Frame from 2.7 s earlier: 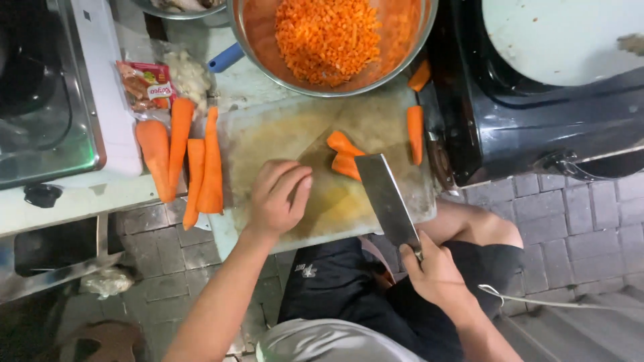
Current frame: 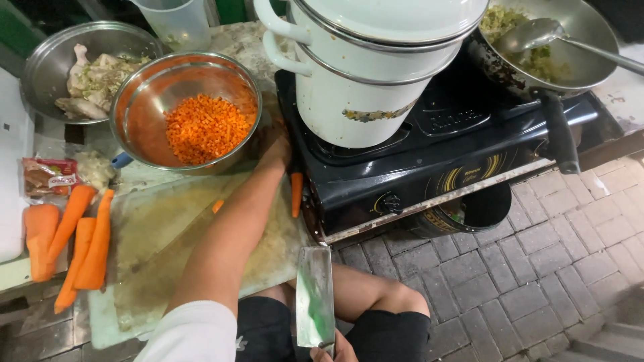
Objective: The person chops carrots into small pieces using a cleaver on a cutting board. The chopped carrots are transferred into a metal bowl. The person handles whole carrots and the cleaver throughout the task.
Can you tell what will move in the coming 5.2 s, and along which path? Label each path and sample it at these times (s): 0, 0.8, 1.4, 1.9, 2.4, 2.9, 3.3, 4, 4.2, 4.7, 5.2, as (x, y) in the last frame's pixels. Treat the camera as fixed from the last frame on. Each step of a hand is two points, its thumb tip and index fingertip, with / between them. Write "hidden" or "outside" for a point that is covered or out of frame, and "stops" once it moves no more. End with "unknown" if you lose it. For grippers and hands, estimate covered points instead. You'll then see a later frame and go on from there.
steel cleaver: (315, 298) (310, 300) (264, 297) (263, 296) (270, 299) (269, 297) (267, 297) (275, 293) (273, 292) (271, 290) (273, 296)
sliced carrot section: hidden (215, 232) (164, 271) (177, 276) (187, 285) (190, 282) (191, 284) (171, 293) (153, 286) (156, 284) (158, 283)
left hand: (283, 128)/(282, 127) (219, 234)/(218, 233) (182, 268)/(197, 252) (169, 279)/(195, 272) (191, 285)/(210, 266) (203, 283)/(208, 275) (198, 284)/(209, 275) (197, 283)/(216, 278) (184, 276)/(196, 256) (192, 268)/(176, 256) (173, 265)/(172, 256)
right hand: (312, 338)/(312, 326) (308, 353)/(309, 330) (265, 350)/(269, 346) (260, 340)/(264, 313) (268, 343)/(271, 317) (267, 340)/(268, 316) (264, 339)/(266, 317) (270, 347)/(274, 349) (268, 346)/(273, 350) (266, 345)/(267, 345) (275, 348)/(279, 349)

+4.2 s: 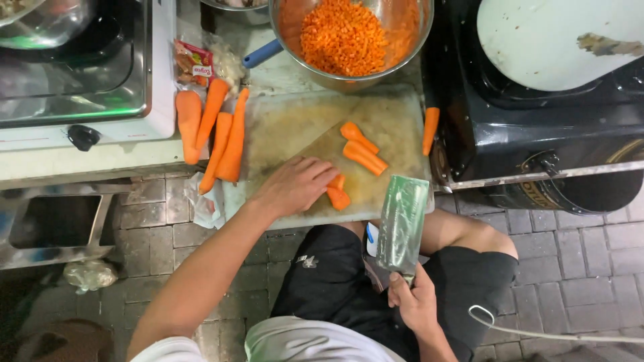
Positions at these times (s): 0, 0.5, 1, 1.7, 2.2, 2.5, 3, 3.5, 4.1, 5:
steel cleaver: (402, 225) (400, 222) (397, 229) (363, 203) (367, 202) (368, 207) (373, 212) (372, 208) (359, 201) (348, 199)
sliced carrot section: (335, 191) (332, 191) (333, 189) (335, 188) (340, 187) (333, 192) (332, 178) (342, 192) stops
left hand: (324, 189)/(338, 173) (333, 183)/(315, 169) (318, 176)/(314, 168) (336, 207)/(335, 198) (341, 209)/(335, 162) (341, 210)/(325, 163) (328, 178)/(336, 171) (338, 217)/(352, 209) (324, 194)/(333, 192) (324, 198)/(338, 189)
right hand: (394, 272)/(395, 276) (392, 270)/(389, 270) (395, 274)/(396, 276) (382, 249)/(392, 246) (378, 247)/(390, 250) (378, 253)/(390, 257) (382, 258)/(395, 263) (383, 254)/(385, 248) (378, 245)/(386, 238) (372, 242)/(383, 244)

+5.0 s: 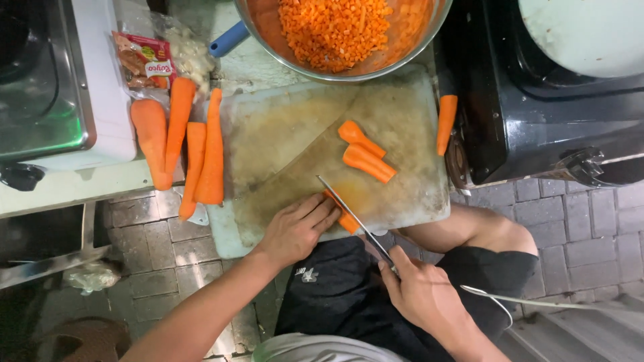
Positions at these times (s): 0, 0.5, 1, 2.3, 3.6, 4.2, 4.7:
steel cleaver: (353, 217) (349, 219) (339, 193) (336, 191) (339, 203) (330, 198) (367, 192)
left hand: (325, 221)/(340, 208) (322, 218)/(341, 207) (328, 227)/(341, 210) (327, 231)/(337, 214) (327, 234)/(332, 219) (323, 230)/(332, 213) (331, 225)/(331, 212)
right hand: (384, 267)/(396, 269) (382, 267)/(393, 265) (375, 235)/(382, 234) (369, 239)/(374, 226) (375, 249)/(379, 236) (362, 243)/(369, 226) (395, 246)/(397, 239)

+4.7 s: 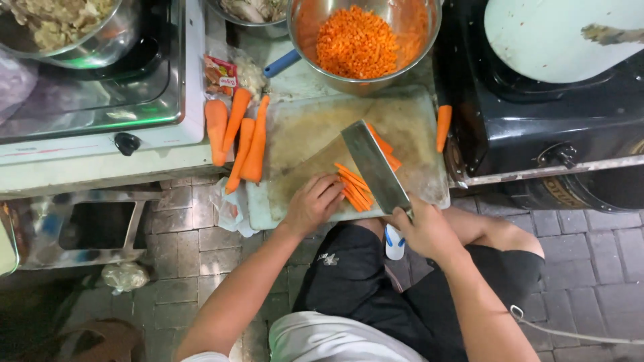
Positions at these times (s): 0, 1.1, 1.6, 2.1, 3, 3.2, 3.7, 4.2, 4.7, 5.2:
steel cleaver: (374, 168) (375, 199) (371, 195) (382, 162) (358, 168) (358, 165) (348, 153) (348, 142) (345, 141) (347, 146)
sliced carrot section: (353, 188) (353, 190) (349, 188) (347, 171) (352, 176) (353, 174) (357, 178) stops
thick carrot section: (392, 162) (392, 162) (392, 162) (387, 153) stops
left hand: (345, 195)/(345, 185) (351, 198)/(355, 184) (351, 198)/(349, 184) (347, 180)/(347, 182) (350, 190)/(351, 185) (350, 189)/(350, 184) (351, 193)/(353, 186) (357, 189)/(357, 179) (359, 185)/(360, 176) (357, 183)/(358, 175)
right hand: (396, 210)/(399, 210) (393, 246)/(402, 244) (390, 240)/(401, 240) (400, 205)/(407, 204) (382, 208)/(391, 205) (382, 204)/(390, 199) (373, 193)/(382, 190) (377, 190)/(381, 183) (384, 192)/(382, 182) (382, 201)/(379, 192)

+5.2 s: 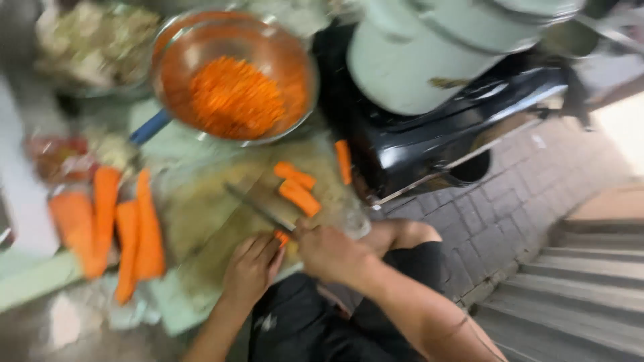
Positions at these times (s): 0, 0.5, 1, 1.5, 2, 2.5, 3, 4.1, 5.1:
sliced carrot section: (281, 238) (269, 241) (264, 238) (268, 242) (266, 247) (263, 252) stops
left hand: (283, 248)/(282, 239) (271, 245)/(269, 242) (269, 246)/(273, 236) (274, 253)/(272, 244) (272, 250)/(272, 246) (268, 266)/(263, 265) (263, 266)/(264, 262) (261, 266)/(263, 261) (267, 268)/(266, 263)
right hand: (312, 255)/(306, 246) (301, 248)/(312, 240) (300, 249)/(307, 238) (298, 250)/(307, 238) (290, 250)/(299, 242) (298, 257)/(306, 246) (290, 254)/(298, 241) (287, 248)/(296, 235) (285, 253)/(293, 242)

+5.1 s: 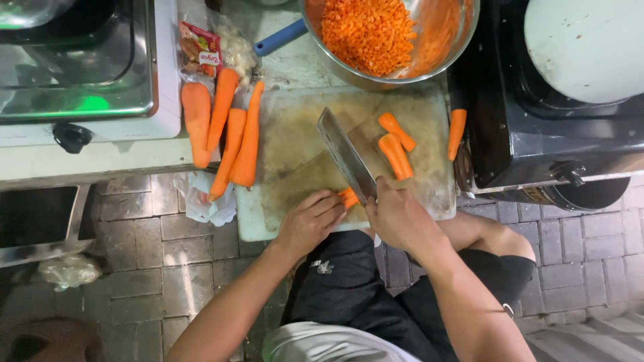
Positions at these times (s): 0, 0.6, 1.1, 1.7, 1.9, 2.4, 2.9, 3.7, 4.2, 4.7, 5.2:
steel cleaver: (346, 156) (342, 152) (344, 164) (343, 163) (340, 164) (341, 162) (334, 160) (331, 166) (334, 171) (330, 164) (334, 176)
sliced carrot section: (348, 197) (347, 197) (346, 196) (346, 199) (347, 194) (345, 201) (359, 186) (357, 184) (349, 193) (351, 192) (357, 187)
right hand: (370, 204)/(379, 198) (364, 202)/(372, 193) (366, 216)/(376, 209) (369, 213)/(377, 209) (361, 215)/(373, 210) (365, 210)/(376, 205) (357, 210)/(369, 207) (357, 215)/(367, 209) (362, 218)/(369, 208) (354, 213)/(367, 205) (362, 224)/(369, 218)

